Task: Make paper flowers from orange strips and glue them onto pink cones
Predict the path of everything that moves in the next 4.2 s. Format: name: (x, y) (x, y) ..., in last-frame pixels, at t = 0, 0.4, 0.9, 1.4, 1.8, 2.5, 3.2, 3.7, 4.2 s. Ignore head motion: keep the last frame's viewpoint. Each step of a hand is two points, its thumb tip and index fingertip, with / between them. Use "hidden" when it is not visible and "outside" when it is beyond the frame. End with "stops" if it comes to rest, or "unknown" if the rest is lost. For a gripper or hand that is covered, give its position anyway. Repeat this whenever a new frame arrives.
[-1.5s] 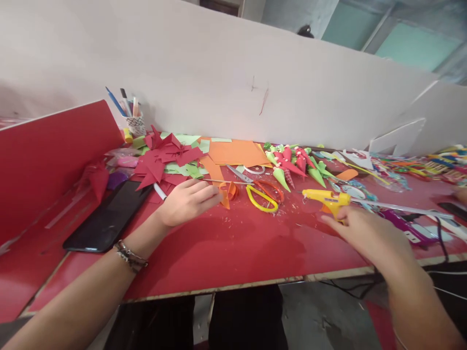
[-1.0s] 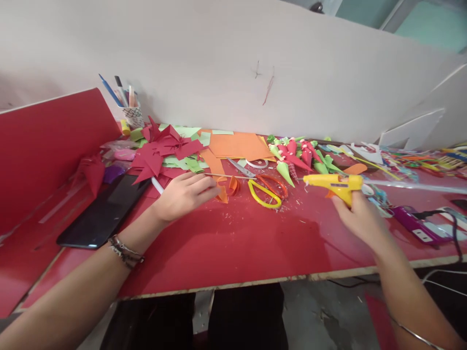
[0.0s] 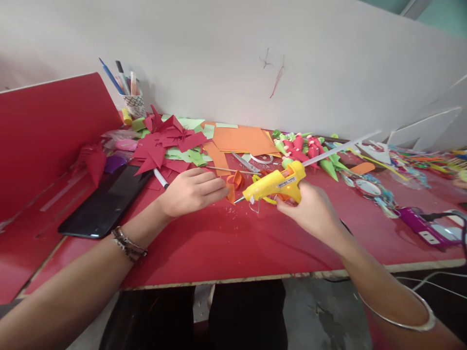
yellow hot glue gun: (281, 183) (281, 183) (281, 183) (280, 181) (279, 179) (276, 175) stops
right hand: (276, 198)/(286, 197) (277, 199)/(286, 198) (274, 198)/(285, 199) (275, 195)/(286, 196) (277, 193)/(283, 191) (277, 190)/(281, 187) (274, 185)/(277, 180) (272, 188)/(280, 186) (274, 186)/(278, 185)

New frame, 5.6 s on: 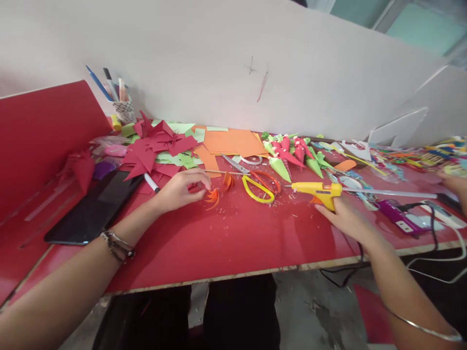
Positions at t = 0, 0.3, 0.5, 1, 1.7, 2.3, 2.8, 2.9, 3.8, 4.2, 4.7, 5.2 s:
curled orange paper petal piece: (228, 181) (228, 181) (228, 181) (227, 179) (222, 184) (219, 193) (218, 195) (219, 196) (222, 198) hidden hidden hidden
left hand: (205, 190)/(211, 191) (203, 193)/(206, 195) (201, 192)/(204, 194) (203, 193)/(206, 195) (206, 195)/(207, 198) (207, 195)/(209, 198) (207, 195)/(208, 197) (206, 194)/(208, 197) (212, 201)/(206, 200) (209, 196)/(209, 198) stops
right hand: (320, 206)/(325, 205) (299, 223)/(305, 226) (249, 186)/(252, 188) (233, 181)/(235, 183) (230, 184)/(230, 184) (227, 191)/(227, 193) (226, 194)/(226, 197) (227, 194)/(227, 197) (229, 201)/(231, 202) (230, 202)/(233, 204) (229, 204)/(231, 208) (228, 196)/(228, 192)

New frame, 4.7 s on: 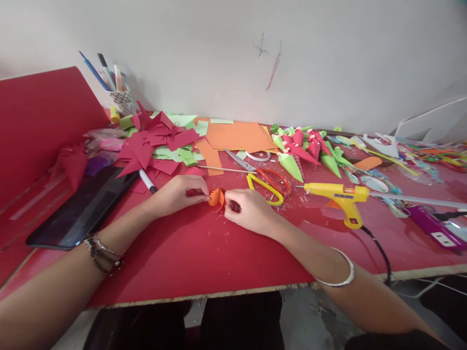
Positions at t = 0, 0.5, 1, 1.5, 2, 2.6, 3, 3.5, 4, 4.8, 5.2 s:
orange paper swirl flower: (216, 198) (217, 197) (216, 194) (215, 194) (216, 193) (217, 187) (218, 186) (219, 186) (222, 183) (220, 184) (223, 190)
left hand: (209, 198)/(207, 199) (209, 198)/(208, 198) (209, 195)/(209, 195) (211, 196)/(207, 199) (212, 195)/(208, 198) (209, 191)/(209, 188) (211, 190)/(208, 187) (210, 190)/(209, 187) (211, 191)/(207, 189) (207, 187)/(213, 184) (206, 189)/(215, 186)
right hand: (231, 207)/(233, 212) (229, 198)/(230, 194) (227, 199)/(226, 197) (228, 197)/(227, 199) (225, 196)/(226, 199) (226, 193)/(220, 193) (229, 192)/(221, 193) (229, 192)/(221, 193) (225, 194)/(226, 197) (232, 195)/(232, 186) (221, 205)/(220, 171)

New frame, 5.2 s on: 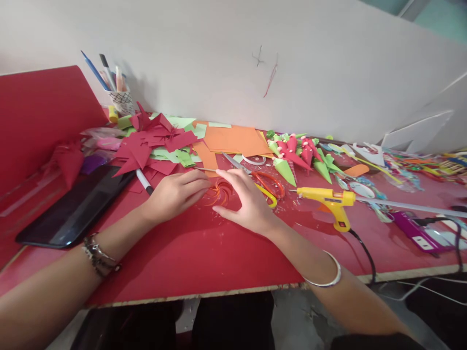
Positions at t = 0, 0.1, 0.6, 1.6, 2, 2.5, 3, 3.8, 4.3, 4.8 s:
orange paper swirl flower: (220, 192) (219, 194) (218, 196) (218, 199) (218, 199) (216, 202) (215, 203) (216, 203) (216, 200) (216, 197)
left hand: (203, 190)/(211, 187) (203, 191)/(211, 188) (206, 194)/(212, 192) (210, 199)/(212, 198) (210, 200)/(211, 198) (211, 199)/(212, 196) (210, 199)/(212, 198) (212, 199)/(214, 199) (210, 194)/(212, 193) (208, 194)/(212, 193)
right hand: (217, 206)/(217, 172) (216, 206)/(215, 175) (226, 199)/(216, 183) (224, 201)/(217, 192) (223, 199)/(217, 191) (223, 199)/(215, 190) (222, 199)/(215, 193) (223, 198)/(216, 194) (222, 199)/(217, 186) (221, 201)/(216, 186)

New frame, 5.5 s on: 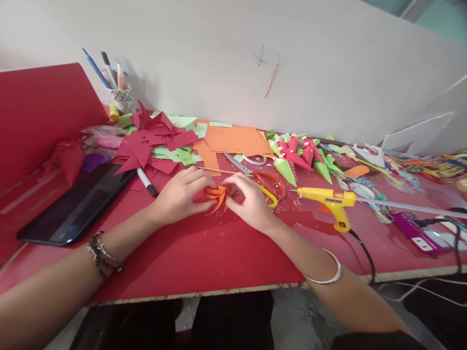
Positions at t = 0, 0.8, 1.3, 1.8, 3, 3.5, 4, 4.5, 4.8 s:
orange paper swirl flower: (217, 196) (216, 195) (209, 198) (208, 202) (206, 213) (207, 213) stops
left hand: (213, 198)/(214, 191) (215, 203)/(220, 182) (209, 206)/(218, 189) (210, 208)/(218, 197) (213, 225)/(216, 216) (215, 229)/(212, 220) (213, 228)/(212, 227) (214, 231)/(214, 227) (216, 231)/(221, 223)
right hand: (228, 196)/(222, 189) (228, 199)/(222, 190) (218, 213)/(209, 184) (215, 217)/(206, 191) (211, 223)/(203, 206) (210, 227)/(209, 210) (210, 226)/(198, 211) (209, 228)/(199, 215) (209, 226)/(203, 214)

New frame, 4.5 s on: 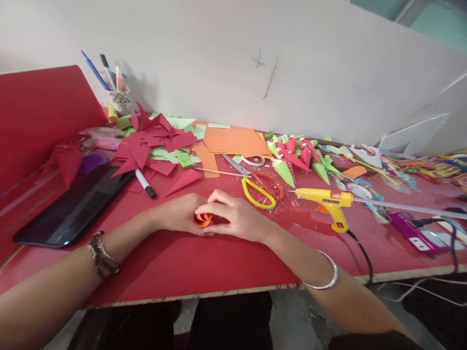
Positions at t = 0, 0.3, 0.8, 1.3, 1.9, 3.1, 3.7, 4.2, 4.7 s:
yellow hot glue gun: (331, 200) (331, 200) (331, 200) (331, 200) (331, 200) (331, 200) (331, 200) (322, 148) (249, 167)
orange paper swirl flower: (204, 219) (206, 218) (206, 212) (221, 199) (219, 200) stops
left hand: (212, 233)/(212, 229) (213, 232)/(219, 224) (213, 227)/(220, 209) (208, 209)/(216, 176) (193, 184)/(183, 172) (202, 185)/(192, 184) (202, 183)/(194, 183) (200, 185)/(193, 182) (205, 191)/(201, 190)
right hand: (207, 229)/(197, 216) (207, 228)/(201, 216) (209, 225)/(205, 210) (212, 210)/(215, 197) (213, 210)/(216, 188) (306, 260)/(307, 257) (326, 214)/(329, 214) (307, 171)/(307, 170) (240, 180)/(248, 175)

